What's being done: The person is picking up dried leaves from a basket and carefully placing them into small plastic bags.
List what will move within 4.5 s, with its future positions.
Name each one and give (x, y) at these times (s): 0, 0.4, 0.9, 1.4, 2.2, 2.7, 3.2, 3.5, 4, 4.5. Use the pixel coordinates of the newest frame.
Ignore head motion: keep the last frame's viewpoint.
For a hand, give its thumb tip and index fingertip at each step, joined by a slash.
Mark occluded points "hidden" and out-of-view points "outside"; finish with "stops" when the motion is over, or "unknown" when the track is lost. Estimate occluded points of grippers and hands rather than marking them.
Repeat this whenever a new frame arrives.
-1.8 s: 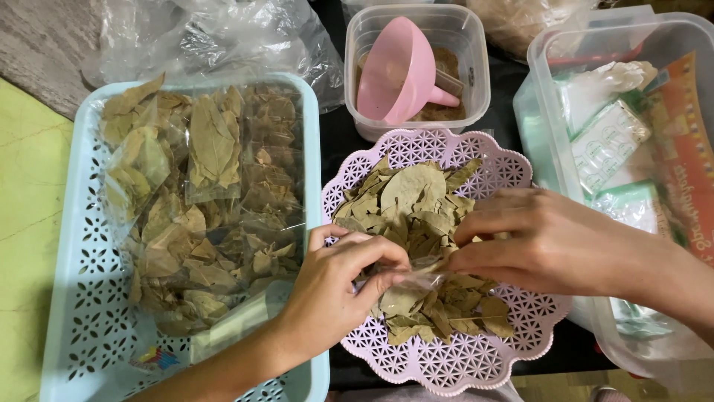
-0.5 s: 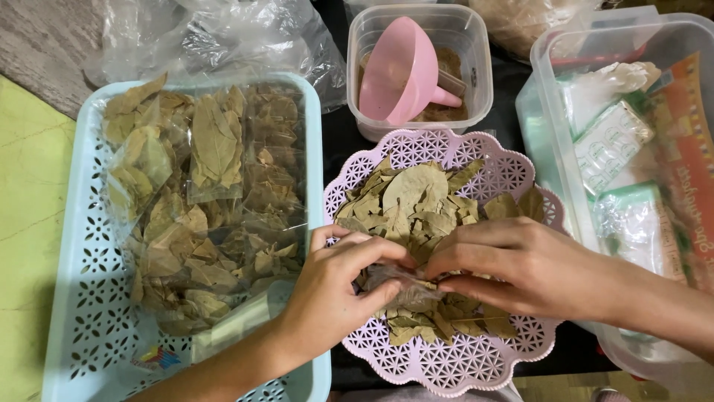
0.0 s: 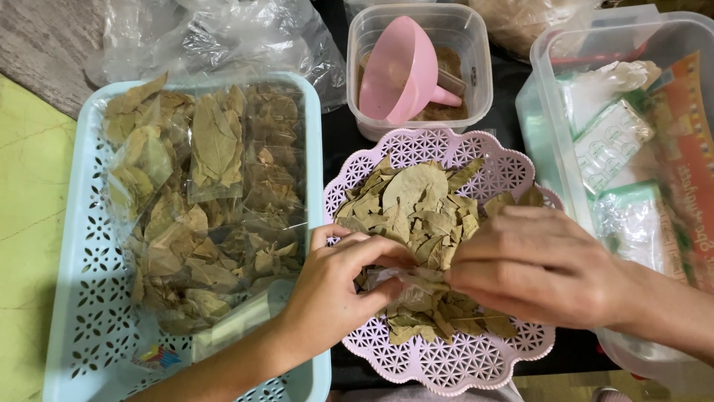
small clear plastic bag: (404, 288) (405, 290) (408, 289) (415, 285) (407, 277) (409, 273) (406, 250) (406, 259) stops
left hand: (412, 286)/(413, 262) (409, 295)/(413, 266) (388, 286)/(408, 274) (401, 293)/(420, 283) (406, 275)/(402, 244) (414, 284)/(408, 226) (390, 255)/(394, 243) (396, 257)/(389, 247) (397, 260)/(390, 247) (400, 265)/(392, 253)
right hand: (452, 287)/(451, 273) (473, 332)/(437, 313) (434, 311)/(432, 287) (435, 291)/(428, 278) (442, 262)/(431, 251) (472, 252)/(418, 262) (455, 234)/(427, 216) (437, 314)/(410, 286) (428, 287)/(420, 269) (455, 231)/(447, 222)

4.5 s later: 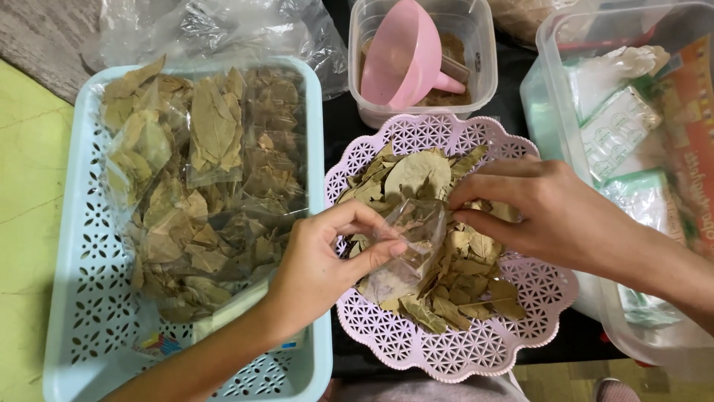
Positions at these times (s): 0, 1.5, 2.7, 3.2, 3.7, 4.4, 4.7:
small clear plastic bag: (408, 246) (412, 262) (424, 250) (423, 245) (422, 251) (421, 255) (419, 258)
bunch of long dried bay leaves: hidden hidden hidden hidden (457, 187) (480, 181) (470, 207)
left hand: (402, 253)/(394, 240) (411, 264)/(413, 242) (408, 264)/(403, 242) stops
right hand: (459, 219)/(451, 210) (434, 265)/(432, 247) (463, 267)/(430, 252) (463, 249)/(459, 232) (481, 183)/(463, 176) (506, 183)/(495, 162) (492, 202)/(474, 192)

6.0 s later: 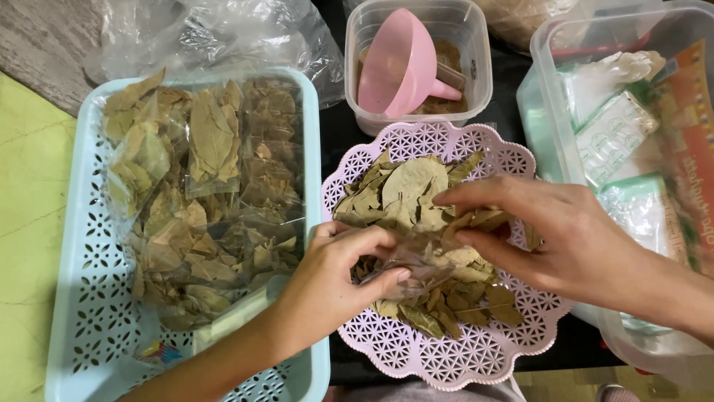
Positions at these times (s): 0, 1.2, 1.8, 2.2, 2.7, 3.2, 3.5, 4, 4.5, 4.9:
bunch of long dried bay leaves: (455, 232) (436, 230) (420, 245) hidden hidden hidden hidden hidden hidden hidden
left hand: (402, 280)/(398, 254) (404, 271)/(401, 245) (406, 272)/(403, 251) (404, 264)/(404, 241) (405, 270)/(400, 241) (404, 269)/(400, 259) stops
right hand: (462, 244)/(444, 199) (458, 230)/(445, 196) (442, 254)/(432, 241) (439, 262)/(426, 228) (438, 260)/(406, 234) (436, 279)/(429, 263) (445, 273)/(437, 255) (444, 266)/(452, 253) (447, 262)/(451, 246) (458, 244)/(458, 236)

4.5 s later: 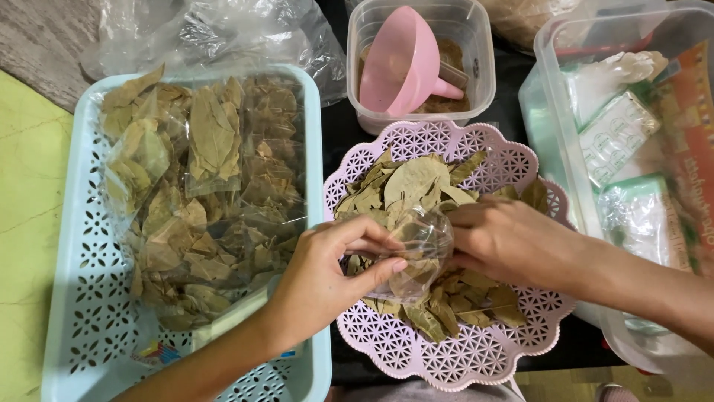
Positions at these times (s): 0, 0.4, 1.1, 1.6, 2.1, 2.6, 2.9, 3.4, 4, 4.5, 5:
pale dried bay leaves: hidden hidden hidden (454, 215) (456, 215) (458, 230) (454, 243) (437, 254) (431, 246) hidden hidden
left hand: (404, 269)/(398, 255) (402, 269)/(399, 255) (403, 266)/(398, 253) (403, 268)/(400, 255) (404, 271)/(402, 255) (402, 275)/(405, 256) (404, 280)/(406, 256) (408, 287)/(410, 248) (405, 270)/(405, 239) (402, 272)/(400, 229) (403, 273)/(399, 232)
right hand: (448, 262)/(451, 246) (459, 244)/(459, 236) (448, 257)/(427, 245) (469, 213)/(465, 210) (483, 224)/(482, 210) (483, 239)/(486, 229) (482, 252)/(489, 246) (463, 261)/(444, 213) (468, 244)/(450, 215) (461, 294)/(453, 281) (471, 254)/(446, 252)

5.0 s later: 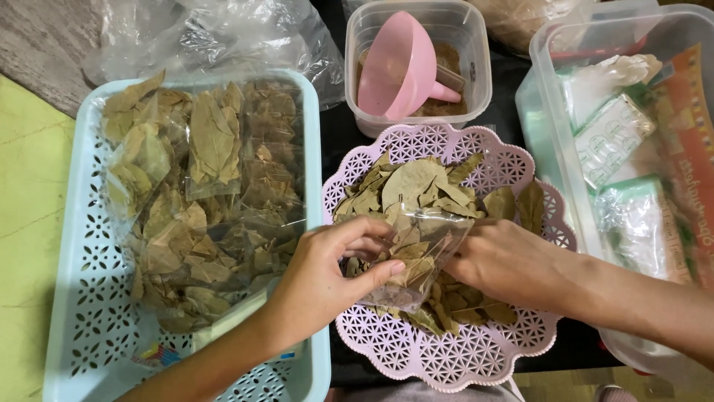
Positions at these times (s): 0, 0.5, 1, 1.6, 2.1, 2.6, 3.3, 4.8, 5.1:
small dried bay leaf: hidden hidden hidden hidden (461, 218) (437, 239) (422, 243) hidden hidden
left hand: (401, 273)/(397, 233) (400, 271)/(397, 237) (399, 271)/(397, 239) (398, 273)/(398, 238) (401, 278)/(402, 244) (402, 279)/(401, 250) (402, 271)/(399, 234) stops
right hand: (469, 254)/(444, 253) (470, 285)/(438, 266) (461, 267)/(423, 255) (477, 214)/(450, 208) (481, 221)/(473, 203) (465, 249)/(454, 220) (456, 244)/(445, 229) (479, 228)/(423, 218) (459, 255)/(446, 242)

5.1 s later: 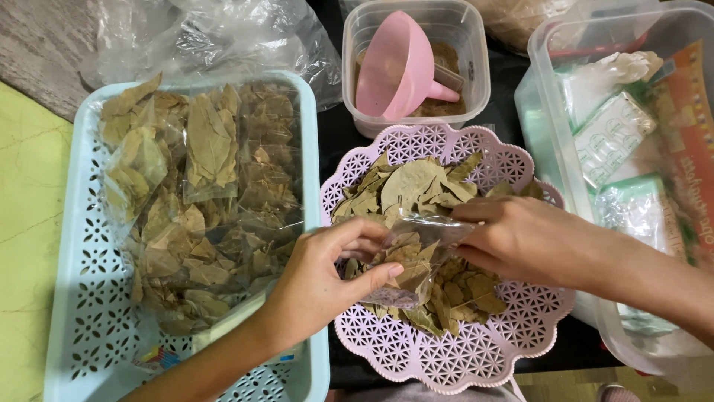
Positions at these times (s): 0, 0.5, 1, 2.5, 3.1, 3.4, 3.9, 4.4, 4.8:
small clear plastic bag: (411, 259) (414, 266) (414, 272) (429, 240) (408, 210) (277, 172) (205, 130) (193, 140) (193, 140)
narrow dried bay leaf: hidden (471, 194) (453, 229) hidden hidden hidden hidden hidden hidden
left hand: (397, 275)/(394, 240) (401, 278)/(398, 247) (400, 283)/(401, 252) (399, 276)/(396, 230) (414, 288)/(411, 280) (412, 280)/(413, 275) (406, 280)/(408, 271) (414, 288)/(392, 286) (412, 289)/(405, 291)
right hand: (459, 255)/(445, 242) (483, 202)/(487, 169) (473, 228)/(475, 207) (474, 242)/(485, 234) (445, 179)/(449, 157) (291, 91)/(295, 73) (198, 52)/(202, 33) (368, 200)/(365, 198) (458, 243)/(443, 267)

